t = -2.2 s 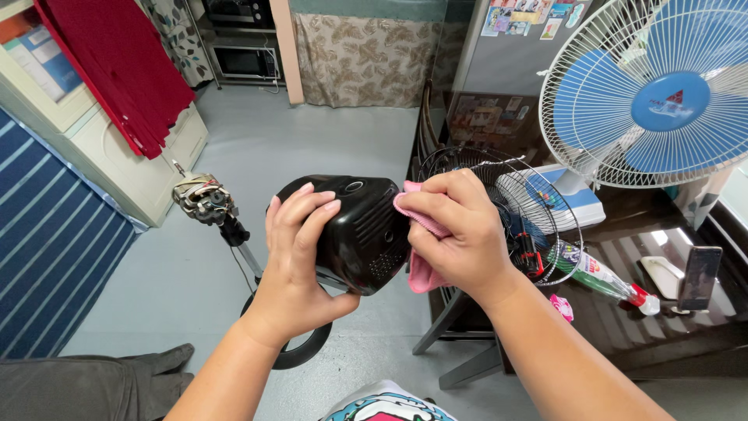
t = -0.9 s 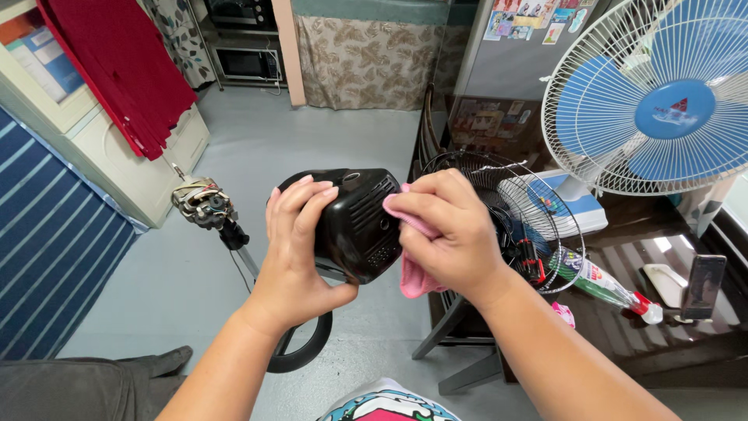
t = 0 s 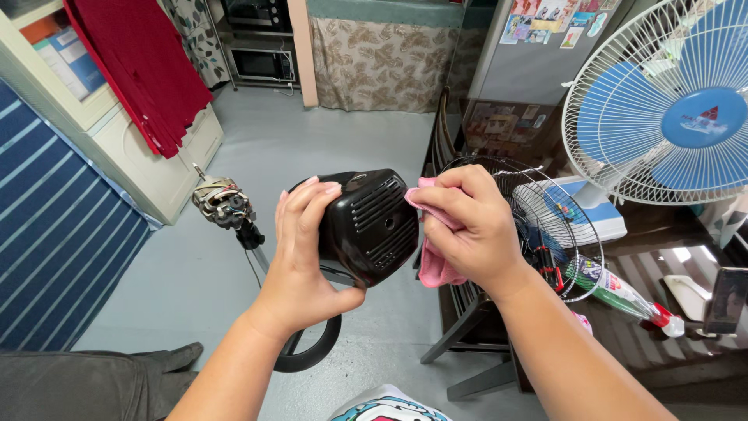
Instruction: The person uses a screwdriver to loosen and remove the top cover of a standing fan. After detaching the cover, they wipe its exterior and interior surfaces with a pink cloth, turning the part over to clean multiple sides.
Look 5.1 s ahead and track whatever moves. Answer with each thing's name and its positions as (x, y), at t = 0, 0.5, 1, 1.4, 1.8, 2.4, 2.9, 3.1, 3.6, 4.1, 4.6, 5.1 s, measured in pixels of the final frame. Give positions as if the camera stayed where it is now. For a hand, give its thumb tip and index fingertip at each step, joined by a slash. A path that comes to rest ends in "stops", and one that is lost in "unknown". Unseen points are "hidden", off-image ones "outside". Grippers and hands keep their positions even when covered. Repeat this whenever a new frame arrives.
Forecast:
black plastic fan motor cover: (359, 226) (356, 224) (361, 232) (358, 229) (355, 231) (358, 234) (359, 240) (358, 236) (351, 237) (352, 243) (356, 245) (363, 243)
pink cloth: (435, 234) (409, 253) (436, 244) (457, 289) (453, 291) (445, 270) (428, 270) (394, 287) (433, 260) (444, 273) (446, 281) (437, 266)
left hand: (361, 282)/(337, 192) (358, 278)/(338, 189) (362, 289)/(344, 200) (359, 287)/(334, 192) (357, 289)/(329, 192) (359, 296)/(322, 195) (362, 297)/(336, 196) (363, 296)/(337, 193) (353, 297)/(316, 195) (354, 297)/(320, 191) (357, 300)/(328, 194) (364, 302)/(335, 194)
right hand: (430, 217)/(418, 193) (400, 238)/(389, 213) (430, 224)/(416, 205) (450, 220)/(429, 206) (450, 220)/(430, 211) (428, 229)/(426, 226) (412, 259)/(404, 233) (390, 285)/(378, 257) (431, 258)/(420, 225) (425, 234)/(433, 229) (430, 241)/(431, 229) (433, 249)/(431, 229)

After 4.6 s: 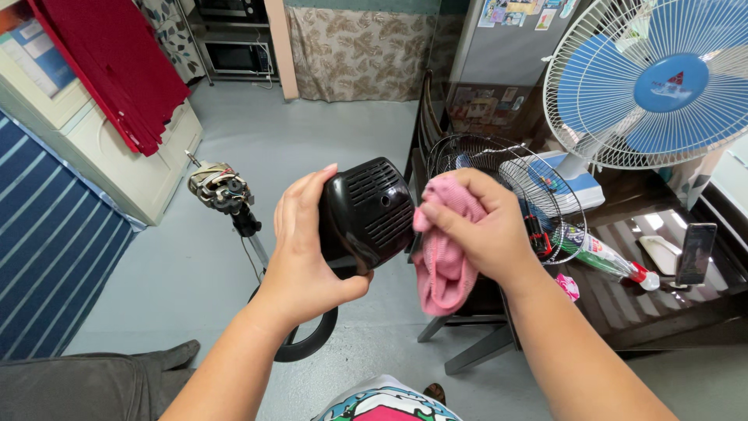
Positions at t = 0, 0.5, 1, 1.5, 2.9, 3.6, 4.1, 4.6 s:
black plastic fan motor cover: (359, 216) (366, 213) (358, 202) (360, 206) (343, 190) (345, 192) (348, 195) (352, 198)
pink cloth: (446, 246) (437, 233) (412, 239) (424, 232) (407, 224) (415, 226) (426, 221) (414, 237)
left hand: (362, 271)/(330, 167) (369, 272)/(338, 165) (363, 261)/(332, 162) (362, 263)/(331, 163) (351, 249)/(312, 150) (353, 254)/(299, 146) (357, 255)/(308, 148) (359, 255)/(320, 150)
right hand: (429, 209)/(430, 198) (432, 218)/(429, 197) (409, 235)/(400, 207) (417, 228)/(409, 199) (407, 218)/(393, 190) (409, 220)/(402, 196) (418, 211)/(420, 194) (411, 230)/(408, 203)

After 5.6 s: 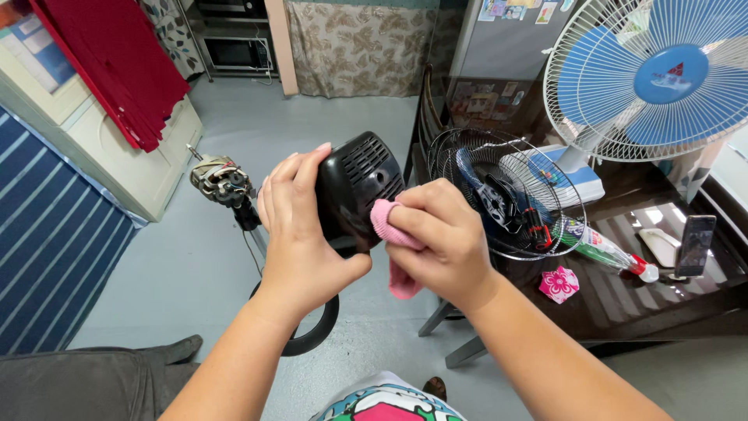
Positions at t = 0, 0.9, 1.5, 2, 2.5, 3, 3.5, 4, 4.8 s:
black plastic fan motor cover: (354, 192) (347, 195) (336, 180) (330, 186) (328, 189) (321, 203) (327, 209) (315, 203) (323, 206)
pink cloth: (397, 240) (397, 249) (420, 224) (408, 222) (406, 225) (419, 261) (414, 247) (407, 279) (416, 272)
left hand: (360, 248)/(323, 148) (352, 253)/(312, 153) (344, 245)/(289, 139) (339, 247)/(287, 146) (340, 249)/(284, 146) (337, 227)/(272, 157) (334, 227)/(292, 158) (324, 216)/(268, 156) (337, 224)/(268, 159)
right hand: (393, 240)/(390, 215) (390, 250)/(385, 222) (416, 221)/(421, 195) (403, 213)/(402, 189) (403, 217)/(399, 191) (416, 191)/(398, 182) (385, 206)/(404, 175) (375, 227)/(383, 230) (381, 231)/(383, 222)

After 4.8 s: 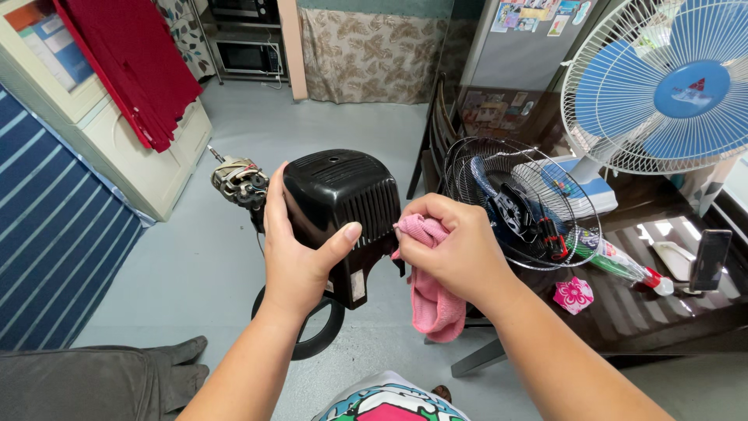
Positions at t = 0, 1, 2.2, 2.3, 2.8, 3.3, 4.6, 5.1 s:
pink cloth: (434, 278) (425, 258) (419, 265) (420, 245) (439, 287) (421, 253) (413, 279) (406, 282)
left hand: (357, 229)/(288, 163) (358, 232)/(285, 160) (357, 231)/(282, 161) (363, 237)/(289, 165) (345, 226)/(284, 166) (363, 239)/(282, 164) (361, 235)/(272, 164) (352, 228)/(269, 162)
right hand: (399, 236)/(401, 227) (400, 213)/(400, 207) (392, 219)/(394, 211) (399, 200)/(401, 195) (397, 245)/(396, 240) (392, 206)/(397, 202) (385, 237)/(388, 225) (380, 241)/(381, 233)

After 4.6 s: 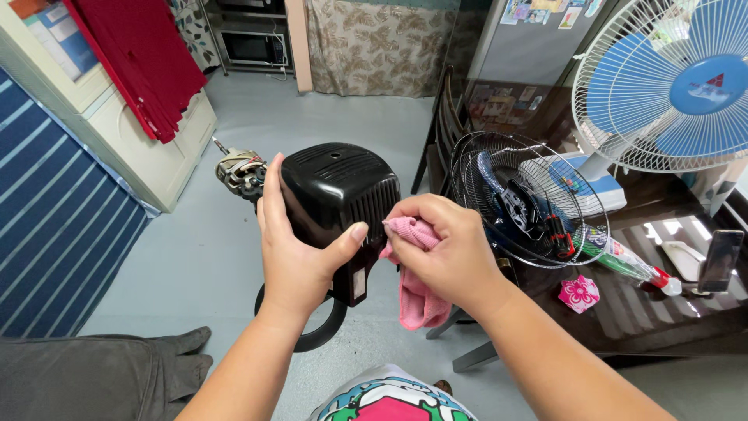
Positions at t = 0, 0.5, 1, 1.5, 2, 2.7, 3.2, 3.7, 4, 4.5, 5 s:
black plastic fan motor cover: (340, 205) (337, 201) (329, 197) (331, 203) (324, 201) (326, 202) (331, 204) (334, 201) (335, 200) (332, 201) (331, 195)
pink cloth: (417, 271) (411, 275) (412, 265) (405, 251) (403, 285) (394, 254) (403, 245) (406, 276) (405, 254) (406, 258) (405, 269)
left hand: (365, 227)/(274, 153) (356, 220)/(271, 151) (344, 212)/(274, 149) (361, 230)/(267, 154) (330, 209)/(273, 154) (354, 226)/(260, 156) (360, 231)/(271, 156) (356, 220)/(265, 151) (372, 231)/(268, 149) (372, 233)/(266, 148) (369, 225)/(263, 148)
right hand: (389, 229)/(392, 217) (385, 233)/(386, 225) (384, 220)/(386, 209) (382, 203)/(385, 195) (375, 251)/(376, 235) (370, 213)/(376, 197) (379, 200)/(381, 191) (381, 236)/(384, 224) (382, 207)/(388, 197) (379, 211)/(385, 202) (380, 214)/(382, 209)

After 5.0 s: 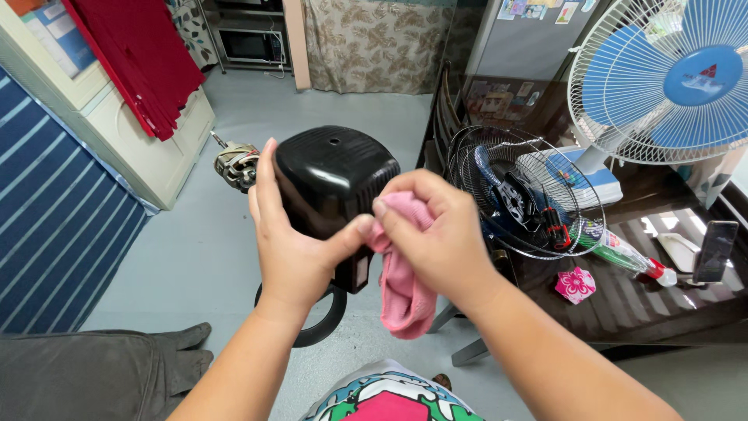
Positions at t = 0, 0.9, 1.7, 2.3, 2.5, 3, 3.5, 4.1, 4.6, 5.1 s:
black plastic fan motor cover: (332, 191) (328, 184) (331, 193) (324, 194) (316, 192) (324, 193) (332, 197) (339, 227) (333, 239) (341, 257)
pink cloth: (404, 264) (392, 250) (406, 275) (396, 247) (389, 271) (401, 284) (394, 254) (397, 279) (378, 208) (360, 211)
left hand: (369, 221)/(265, 143) (367, 216)/(260, 139) (344, 200)/(269, 149) (354, 214)/(272, 157) (346, 212)/(264, 160) (331, 205)/(277, 162) (362, 222)/(296, 163) (332, 210)/(322, 197) (287, 221)/(327, 216) (303, 235)/(350, 241)
right hand: (380, 209)/(383, 204) (368, 194)/(374, 187) (362, 239)/(364, 220) (354, 200)/(357, 197) (348, 223)/(356, 217) (353, 242)/(356, 237) (359, 201)/(368, 196) (356, 218)/(359, 218) (409, 178)/(381, 177) (361, 231)/(369, 210)

